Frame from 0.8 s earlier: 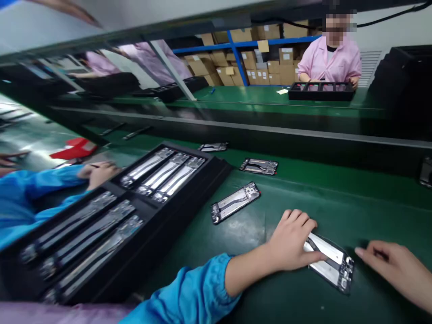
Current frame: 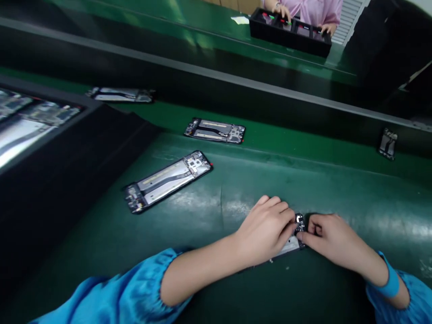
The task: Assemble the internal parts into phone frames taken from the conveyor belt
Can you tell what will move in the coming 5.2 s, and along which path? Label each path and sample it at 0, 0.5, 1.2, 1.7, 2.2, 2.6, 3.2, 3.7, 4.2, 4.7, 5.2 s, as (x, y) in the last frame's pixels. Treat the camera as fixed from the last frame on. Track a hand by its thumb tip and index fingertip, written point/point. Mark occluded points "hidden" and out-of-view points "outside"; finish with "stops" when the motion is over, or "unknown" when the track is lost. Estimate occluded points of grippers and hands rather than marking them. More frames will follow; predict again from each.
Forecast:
left hand: (293, 224)/(287, 227) (296, 222)/(292, 228) (296, 222)/(292, 230) (295, 221)/(292, 229) (295, 223)/(291, 231) (294, 222)/(290, 229) (290, 219)/(289, 227) (292, 217)/(292, 221) (290, 256)/(299, 228) (286, 263)/(297, 226) (286, 262)/(295, 226)
right hand: (300, 234)/(313, 240) (301, 227)/(308, 241) (299, 225)/(308, 242) (300, 226)/(309, 241) (304, 225)/(308, 239) (306, 225)/(308, 237) (303, 224)/(308, 236) (303, 224)/(308, 237) (318, 201)/(309, 206) (306, 214)/(311, 231) (299, 211)/(306, 230)

